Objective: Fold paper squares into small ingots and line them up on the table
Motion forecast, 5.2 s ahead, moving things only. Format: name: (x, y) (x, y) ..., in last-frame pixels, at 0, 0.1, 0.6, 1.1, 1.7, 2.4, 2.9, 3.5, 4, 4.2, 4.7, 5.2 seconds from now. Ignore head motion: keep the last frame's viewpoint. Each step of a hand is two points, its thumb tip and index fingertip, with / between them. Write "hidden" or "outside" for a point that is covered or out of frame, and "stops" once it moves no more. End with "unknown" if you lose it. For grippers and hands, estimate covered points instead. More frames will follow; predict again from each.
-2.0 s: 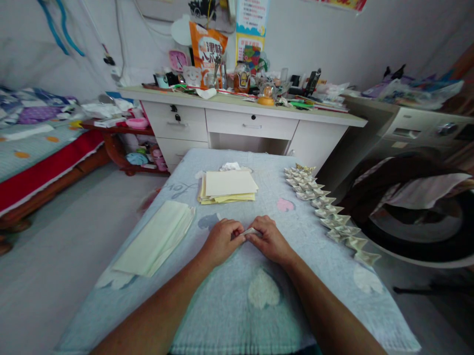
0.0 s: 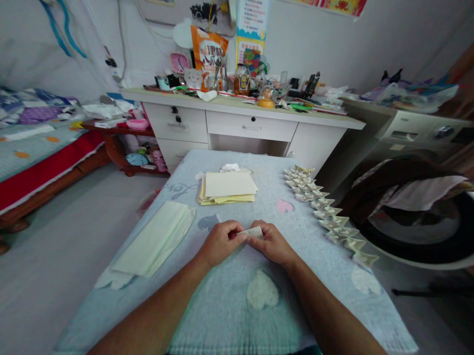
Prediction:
small folded cream paper: (253, 232) (253, 232) (251, 228) (250, 224) (249, 219) (254, 223) (255, 223) (255, 223) (255, 223) (254, 225) stops
left hand: (247, 235)/(244, 240) (247, 235)/(244, 240) (243, 230)/(237, 237) (241, 227)/(239, 233) (236, 221)/(236, 228) (243, 226)/(243, 235) (242, 228)/(246, 233) (241, 229)/(245, 232) (238, 233)/(243, 221) (245, 238)/(250, 218) (245, 236)/(252, 221) (248, 238)/(247, 217)
right hand: (245, 238)/(252, 241) (246, 238)/(252, 242) (252, 234)/(257, 237) (258, 229)/(261, 234) (261, 225)/(264, 231) (252, 230)/(250, 232) (253, 229)/(253, 233) (253, 229)/(253, 232) (254, 228)/(253, 231) (251, 231)/(252, 234) stops

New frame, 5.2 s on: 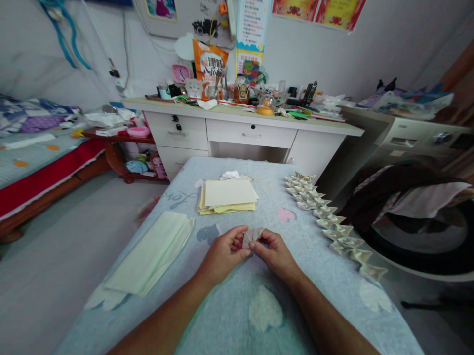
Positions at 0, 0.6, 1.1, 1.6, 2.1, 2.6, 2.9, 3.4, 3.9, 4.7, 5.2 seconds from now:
small folded cream paper: (253, 237) (250, 236) (248, 239) (244, 240) (247, 244) (247, 242) (249, 245) (249, 246) (251, 243) (253, 249) (252, 247)
left hand: (249, 251)/(249, 228) (249, 248)/(248, 228) (248, 246)/(248, 228) (245, 244)/(245, 229) (250, 245)/(248, 236) (253, 243)/(252, 244) (254, 249)/(252, 250) (255, 250)/(251, 257) (252, 250)/(249, 260) (253, 256)/(245, 265) (252, 253)/(246, 263)
right hand: (250, 243)/(251, 246) (249, 241)/(255, 241) (253, 239)/(254, 226) (256, 244)/(244, 239) (254, 239)/(253, 236) (252, 240)/(256, 244) (253, 238)/(256, 246) (252, 241)/(252, 244) (252, 240)/(253, 241) (247, 245)/(251, 250) (255, 241)/(257, 245)

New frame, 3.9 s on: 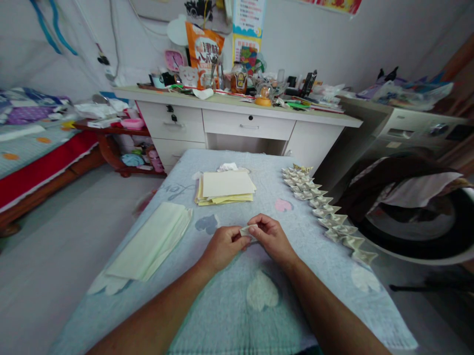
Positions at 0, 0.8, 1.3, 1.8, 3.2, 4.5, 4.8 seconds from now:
small folded cream paper: (248, 232) (250, 237) (249, 235) (248, 236) (241, 239) stops
left hand: (250, 238)/(247, 247) (251, 243)/(243, 252) (249, 240)/(244, 250) (247, 234)/(247, 234) (238, 242)/(242, 237) (232, 232)/(233, 237) (233, 232)/(232, 236)
right hand: (249, 228)/(250, 230) (245, 233)/(249, 238) (252, 229)/(255, 233) (250, 230)/(251, 232) (246, 243)/(244, 236) (245, 230)/(246, 233) (245, 229)/(248, 232)

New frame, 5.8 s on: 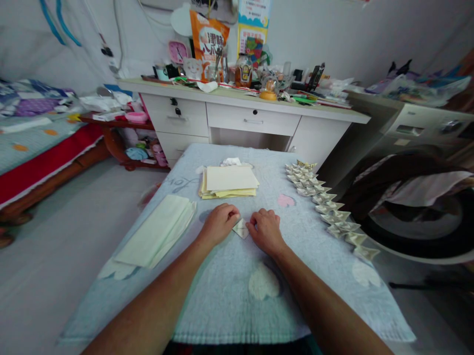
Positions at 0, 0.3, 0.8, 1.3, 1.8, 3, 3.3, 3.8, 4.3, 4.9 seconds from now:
small folded cream paper: (241, 228) (241, 228) (241, 229) (243, 229) (242, 230) (250, 218) (248, 221) (246, 226) (241, 236) (243, 231)
left hand: (238, 216)/(239, 219) (238, 222)/(246, 220) (238, 225)/(245, 221) (236, 225)/(244, 216) (243, 225)/(245, 221) (247, 219)/(246, 221) (246, 219)/(244, 220) (241, 227)/(242, 227) (234, 238)/(239, 238) (240, 234)/(237, 240)
right hand: (248, 224)/(251, 225) (248, 224)/(252, 225) (243, 225)/(252, 223) (250, 224)/(253, 221) (245, 227)/(247, 224) (247, 223)/(247, 225) (247, 228)/(248, 229) (256, 227)/(250, 227) (250, 239)/(247, 237) (248, 234)/(247, 237)

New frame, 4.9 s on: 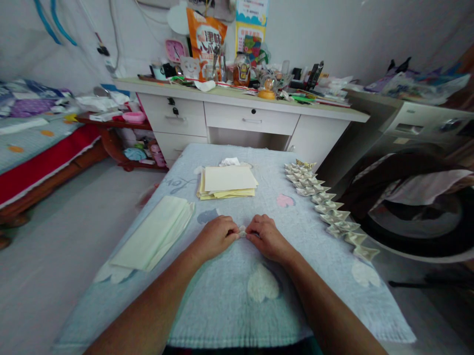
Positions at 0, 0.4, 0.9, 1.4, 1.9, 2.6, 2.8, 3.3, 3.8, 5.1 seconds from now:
left hand: (239, 235)/(236, 241) (239, 232)/(235, 237) (237, 232)/(231, 236) (235, 231)/(234, 233) (235, 224)/(234, 231) (240, 231)/(235, 228) (240, 231)/(235, 228) (240, 232)/(235, 228) (241, 231)/(236, 227) (236, 232)/(237, 229)
right hand: (247, 235)/(246, 238) (246, 231)/(249, 235) (247, 230)/(251, 234) (246, 230)/(251, 233) (246, 229)/(251, 233) (251, 229)/(251, 234) (250, 231)/(252, 235) (253, 230)/(252, 234) (246, 229)/(251, 222) (253, 232)/(252, 224)

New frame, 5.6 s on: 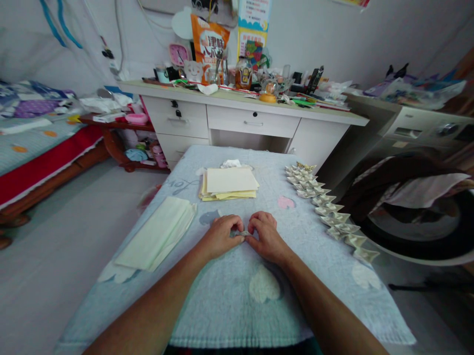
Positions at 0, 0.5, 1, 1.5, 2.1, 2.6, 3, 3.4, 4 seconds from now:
small folded cream paper: (244, 233) (247, 231) (244, 232) (250, 229) (249, 224) (249, 229) (249, 232) (247, 226) (250, 225)
left hand: (242, 237)/(243, 234) (246, 231)/(245, 230) (245, 227)/(241, 232) (247, 226)/(245, 231) (247, 224)/(243, 227) (249, 227)/(244, 230) (250, 228)/(244, 231) (247, 223)/(241, 221) (251, 235)/(247, 222)
right hand: (246, 237)/(249, 234) (245, 231)/(249, 238) (248, 230)/(252, 238) (242, 233)/(246, 237) (242, 234)/(246, 236) (249, 225)/(254, 234) (254, 220)/(257, 231) (248, 226)/(251, 233) (249, 226)/(254, 231)

